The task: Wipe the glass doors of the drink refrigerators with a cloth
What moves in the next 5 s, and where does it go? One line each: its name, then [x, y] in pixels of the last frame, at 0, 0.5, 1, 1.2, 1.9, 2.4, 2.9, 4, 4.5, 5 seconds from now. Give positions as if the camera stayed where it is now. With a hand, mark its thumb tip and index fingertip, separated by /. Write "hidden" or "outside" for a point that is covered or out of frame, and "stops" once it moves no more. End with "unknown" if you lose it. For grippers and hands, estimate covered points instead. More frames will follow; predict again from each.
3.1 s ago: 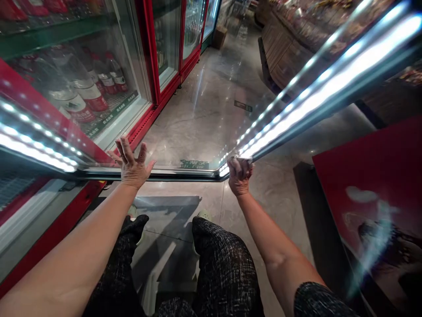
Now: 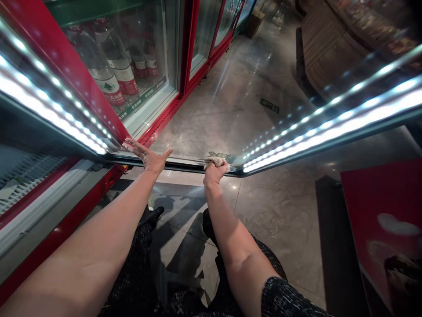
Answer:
beige cleaning cloth: [216, 161] [203, 166] [192, 165] [191, 159] [173, 149] [162, 147] [169, 152] [187, 163] [164, 165] [147, 165]
left hand: [171, 150]/[130, 136] [171, 150]/[130, 138] [170, 151]/[130, 137] [171, 151]/[131, 137] [152, 155]/[129, 139] [151, 160]/[130, 138] [151, 162]/[131, 140] [138, 141]/[106, 132] [136, 144]/[92, 128] [132, 146]/[97, 128]
right hand: [211, 163]/[219, 158] [199, 174]/[192, 171] [189, 173]/[181, 170] [189, 170]/[182, 167] [174, 162]/[162, 155] [165, 162]/[151, 153] [174, 162]/[159, 155] [189, 173]/[173, 168] [170, 175]/[150, 170] [152, 177]/[134, 169]

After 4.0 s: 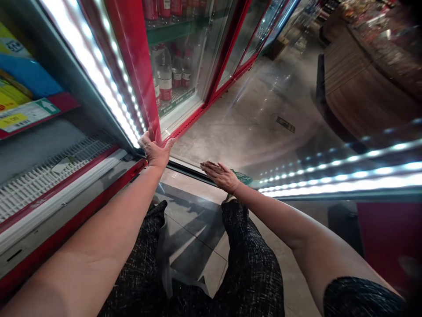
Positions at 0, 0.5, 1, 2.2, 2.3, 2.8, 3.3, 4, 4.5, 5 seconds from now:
beige cleaning cloth: [211, 166] [193, 165] [176, 163] [145, 144] [142, 140] [140, 130] [148, 132] [164, 151] [172, 158] [186, 160]
left hand: [173, 141]/[150, 130] [172, 143]/[141, 125] [168, 144]/[144, 126] [129, 140]/[134, 126] [126, 138]/[131, 124] [122, 125]/[123, 106] [138, 127]/[129, 103] [145, 124]/[128, 103] [163, 133]/[142, 111] [172, 144]/[148, 127]
right hand: [211, 176]/[200, 169] [196, 175]/[182, 167] [178, 174]/[166, 164] [141, 156]/[134, 148] [139, 154]/[132, 146] [132, 144]/[122, 131] [142, 148]/[132, 138] [164, 162]/[153, 152] [176, 169]/[162, 159] [190, 173]/[175, 162]

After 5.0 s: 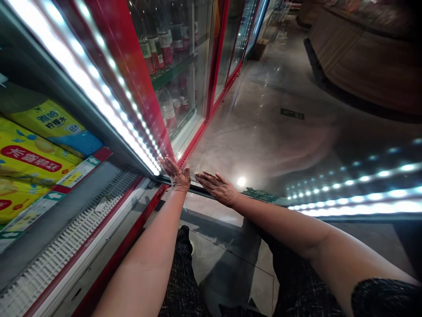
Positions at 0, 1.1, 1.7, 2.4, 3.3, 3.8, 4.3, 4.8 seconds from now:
beige cleaning cloth: [204, 177] [227, 190] [252, 193] [282, 198] [316, 209] [333, 216] [351, 210] [365, 205]
left hand: [188, 166]/[165, 156] [204, 179]/[174, 161] [203, 179]/[171, 161] [207, 179]/[174, 162] [210, 180]/[175, 162] stops
right hand: [210, 188]/[195, 181] [229, 198]/[218, 193] [253, 203]/[239, 199] [284, 208]/[271, 202] [314, 216]/[300, 209] [329, 225]/[315, 216] [336, 220]/[332, 207] [348, 212]/[346, 201]

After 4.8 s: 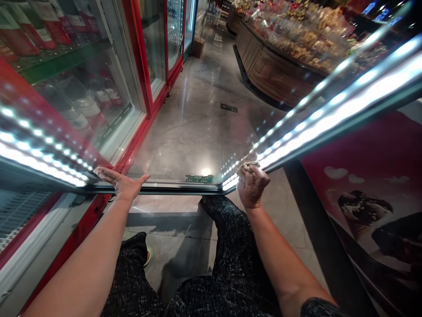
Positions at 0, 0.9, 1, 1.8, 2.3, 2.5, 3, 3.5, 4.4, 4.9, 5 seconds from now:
beige cleaning cloth: [249, 168] [218, 179] [214, 180] [211, 172] [215, 167] [195, 176] [188, 176] [178, 175] [167, 165] [154, 166] [152, 167]
left hand: [149, 175]/[100, 168] [149, 174]/[101, 169] [151, 173]/[103, 165] [156, 173]/[107, 159] [155, 173]/[108, 159] [154, 173]/[108, 158] [146, 172]/[95, 159] [143, 173]/[94, 159] [136, 173]/[92, 159] [120, 177]/[84, 162] [119, 178]/[84, 162]

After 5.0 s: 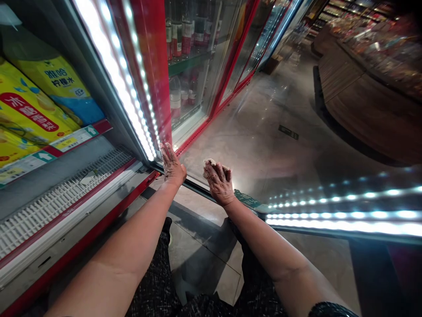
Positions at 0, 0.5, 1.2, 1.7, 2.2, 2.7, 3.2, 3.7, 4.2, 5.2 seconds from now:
beige cleaning cloth: [215, 169] [206, 162] [186, 161] [176, 157] [166, 150] [158, 146] [153, 133] [146, 113] [149, 116] [175, 144]
left hand: [182, 166]/[167, 144] [182, 166]/[167, 144] [178, 157]/[165, 142] [169, 156]/[157, 140] [162, 156]/[155, 141] [147, 151]/[141, 141] [137, 141]/[133, 134] [131, 138]/[136, 126] [134, 139]/[137, 126] [151, 140]/[155, 130]
right hand: [210, 179]/[202, 168] [200, 174]/[192, 161] [185, 171]/[175, 160] [174, 166]/[164, 155] [165, 161]/[156, 149] [156, 158]/[147, 148] [146, 148]/[139, 139] [135, 129]/[131, 123] [140, 133]/[134, 125] [172, 156]/[162, 145]

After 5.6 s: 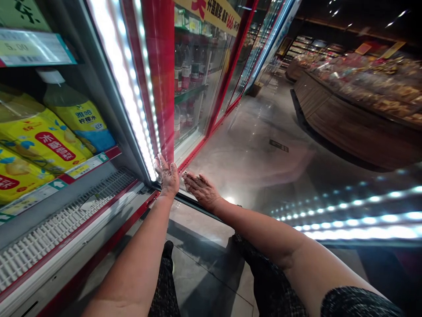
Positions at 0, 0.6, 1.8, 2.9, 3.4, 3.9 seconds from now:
beige cleaning cloth: [192, 180] [207, 184] [252, 201] [272, 214] [288, 215] [304, 212]
left hand: [172, 162]/[163, 154] [186, 167]/[163, 156] [197, 177]/[165, 158] [208, 180]/[173, 158] stops
right hand: [190, 188]/[181, 180] [208, 194]/[197, 184] [248, 208]/[238, 197] [273, 211]/[283, 205] [288, 214]/[300, 201] [296, 210]/[313, 201]

